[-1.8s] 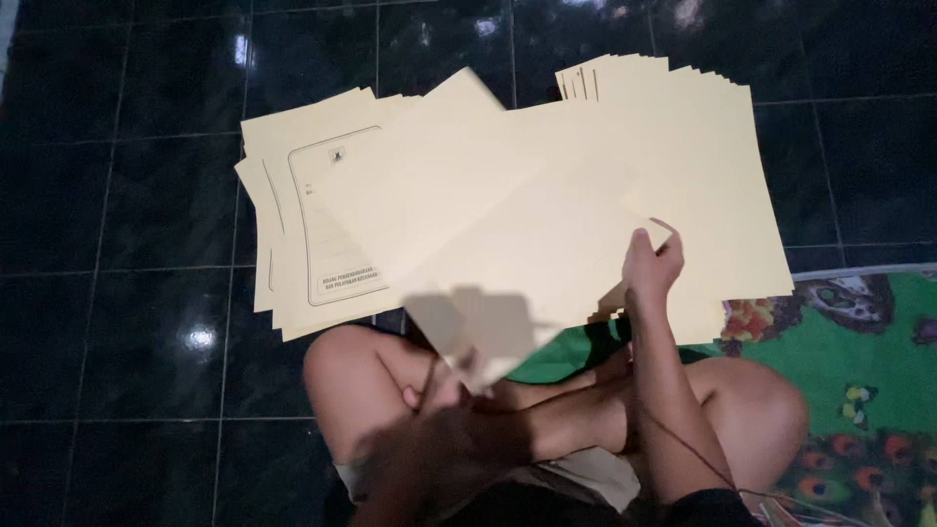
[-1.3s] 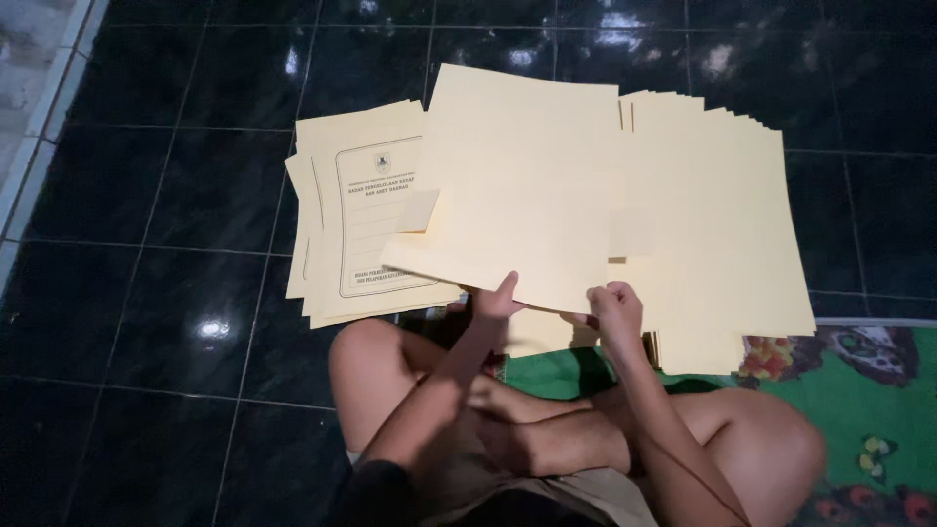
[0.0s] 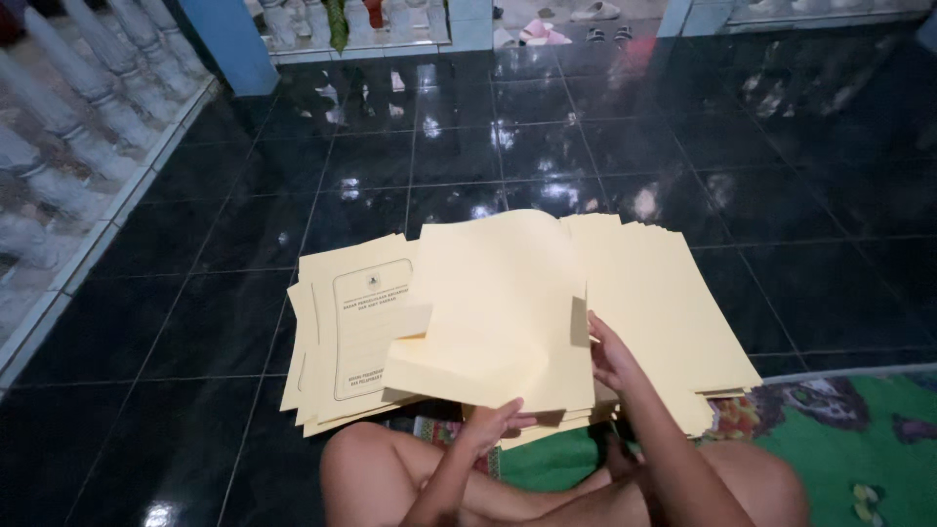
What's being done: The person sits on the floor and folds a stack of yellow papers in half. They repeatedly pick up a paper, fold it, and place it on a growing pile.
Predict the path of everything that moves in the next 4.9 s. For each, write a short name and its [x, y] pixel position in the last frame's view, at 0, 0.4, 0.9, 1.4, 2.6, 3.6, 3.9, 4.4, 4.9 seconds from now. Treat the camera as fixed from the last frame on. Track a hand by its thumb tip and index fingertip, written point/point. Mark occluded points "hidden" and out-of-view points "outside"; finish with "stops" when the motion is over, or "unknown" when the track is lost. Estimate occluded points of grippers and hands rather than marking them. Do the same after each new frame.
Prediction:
yellow paper folder with printed cover: [495, 305] [533, 280] [562, 298] [557, 291] [546, 302] [544, 302] [547, 305] [549, 307] [562, 306]
left hand: [521, 400]/[523, 422] [502, 376]/[505, 389] [545, 380]/[523, 381] [540, 375]/[549, 379] [539, 388]/[552, 386] [534, 388]/[534, 393] [541, 395]/[541, 396] [537, 395]/[532, 396] [527, 401]/[526, 408]
right hand: [587, 317]/[575, 331] [584, 336]/[609, 347] [567, 349]/[571, 374] [561, 348]/[560, 384] [565, 353]/[563, 387] [550, 361]/[552, 397] [572, 342]/[570, 369] [562, 352]/[563, 385] [600, 326]/[605, 320]

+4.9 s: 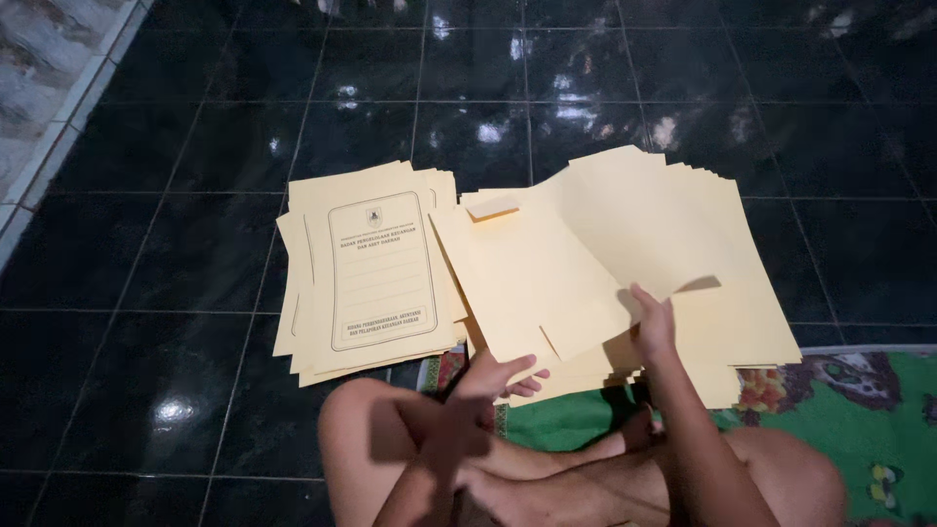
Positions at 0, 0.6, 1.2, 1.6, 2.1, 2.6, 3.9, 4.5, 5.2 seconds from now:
yellow paper folder with printed cover: [586, 256] [592, 260] [527, 249] [509, 262] [512, 278] [498, 259] [519, 308] [526, 321] [522, 309]
left hand: [539, 360]/[535, 364] [509, 335]/[498, 333] [488, 320]/[501, 316] [537, 346]/[535, 344] [567, 355]/[566, 394] [545, 323]/[558, 358] [575, 386]/[584, 425] [580, 411]/[588, 458] [570, 387]/[568, 441]
right hand: [628, 282]/[632, 273] [628, 292]/[657, 311] [555, 347]/[568, 298] [556, 328]/[576, 315] [573, 308]/[566, 333] [551, 324]/[551, 355] [589, 301]/[581, 326] [597, 292]/[594, 305] [597, 304]/[599, 306]

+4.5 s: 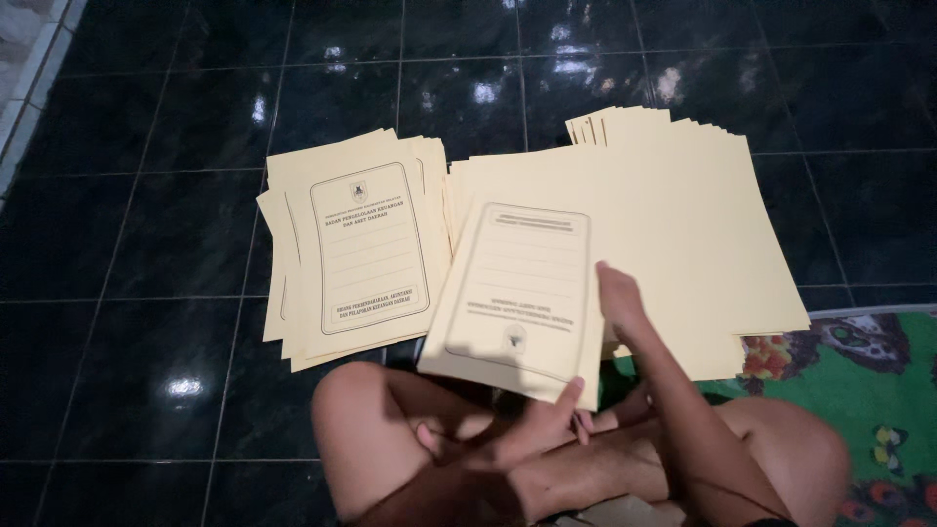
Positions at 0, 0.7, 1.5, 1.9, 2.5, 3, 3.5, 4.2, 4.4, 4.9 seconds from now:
yellow paper folder with printed cover: [523, 293] [518, 281] [481, 291] [472, 290] [530, 280] [536, 258] [572, 327] [578, 314] [582, 280] [558, 254]
left hand: [579, 383]/[588, 430] [569, 360]/[568, 413] [531, 313]/[558, 349] [532, 313]/[563, 342] [521, 338]/[526, 339] [496, 301]/[472, 271] [479, 283]/[478, 289] [485, 284]/[480, 290] [508, 298]/[497, 299] [481, 290]/[468, 277]
right hand: [596, 261]/[593, 274] [596, 273]/[598, 275] [578, 276]/[567, 318] [577, 286]/[559, 315] [667, 239]/[632, 253] [644, 260]/[627, 273] [597, 299]/[600, 291] [596, 282]/[606, 289] [617, 261]/[628, 270] [604, 272]/[618, 289]

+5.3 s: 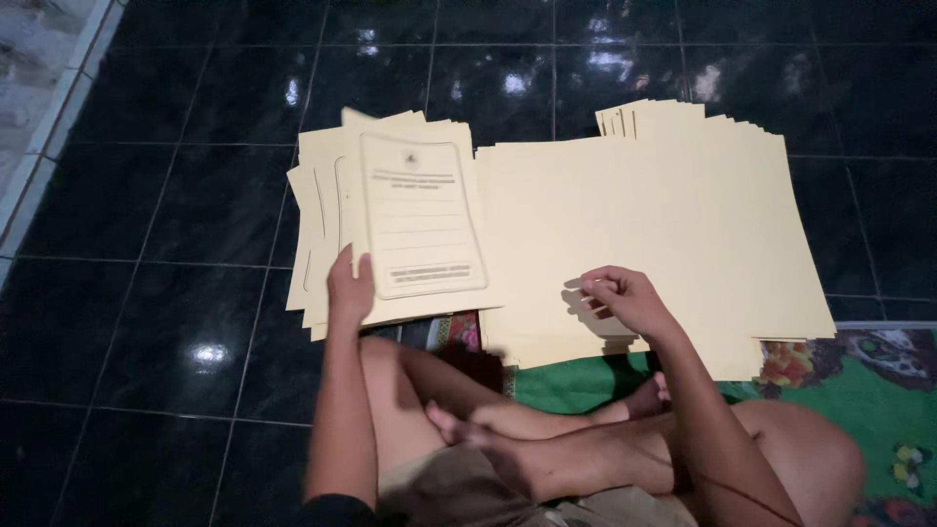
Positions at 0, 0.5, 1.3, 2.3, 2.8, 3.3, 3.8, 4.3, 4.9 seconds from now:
yellow paper folder with printed cover: [417, 212] [384, 178] stops
yellow paper folder with printed cover: [632, 231] [632, 231] [629, 212] [482, 216] [516, 214] [488, 217] [487, 205] [473, 216] [483, 215]
left hand: [367, 253]/[351, 246] [491, 279]/[481, 254] [522, 293]/[523, 280] [477, 275]/[488, 281] [539, 304]/[547, 316] [577, 294]/[587, 310] [563, 298]/[571, 318] [559, 300]/[559, 327] [517, 310]/[514, 300]
right hand: [584, 285]/[582, 281] [555, 339]/[579, 269] [632, 259]/[623, 269] [554, 364]/[559, 363] [580, 283]/[574, 320] [607, 272]/[599, 307] [585, 275]/[578, 322] [657, 247]/[645, 268] [609, 303]/[609, 301]

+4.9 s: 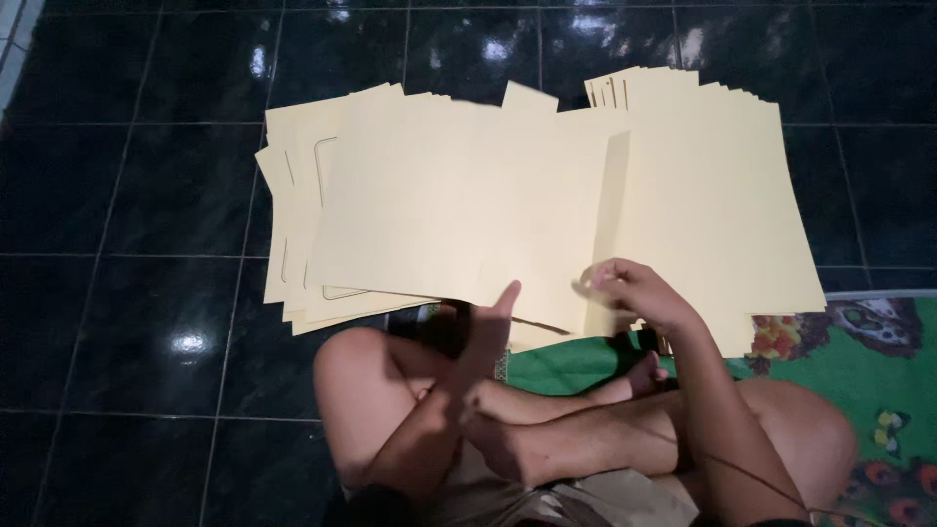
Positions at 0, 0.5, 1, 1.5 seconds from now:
left hand: [506, 293]/[502, 283] [500, 279]/[491, 265] [534, 295]/[520, 276] [557, 290]/[558, 295]
right hand: [601, 284]/[601, 283] [654, 253]/[642, 251] [638, 240]/[609, 245] [590, 250]/[585, 276]

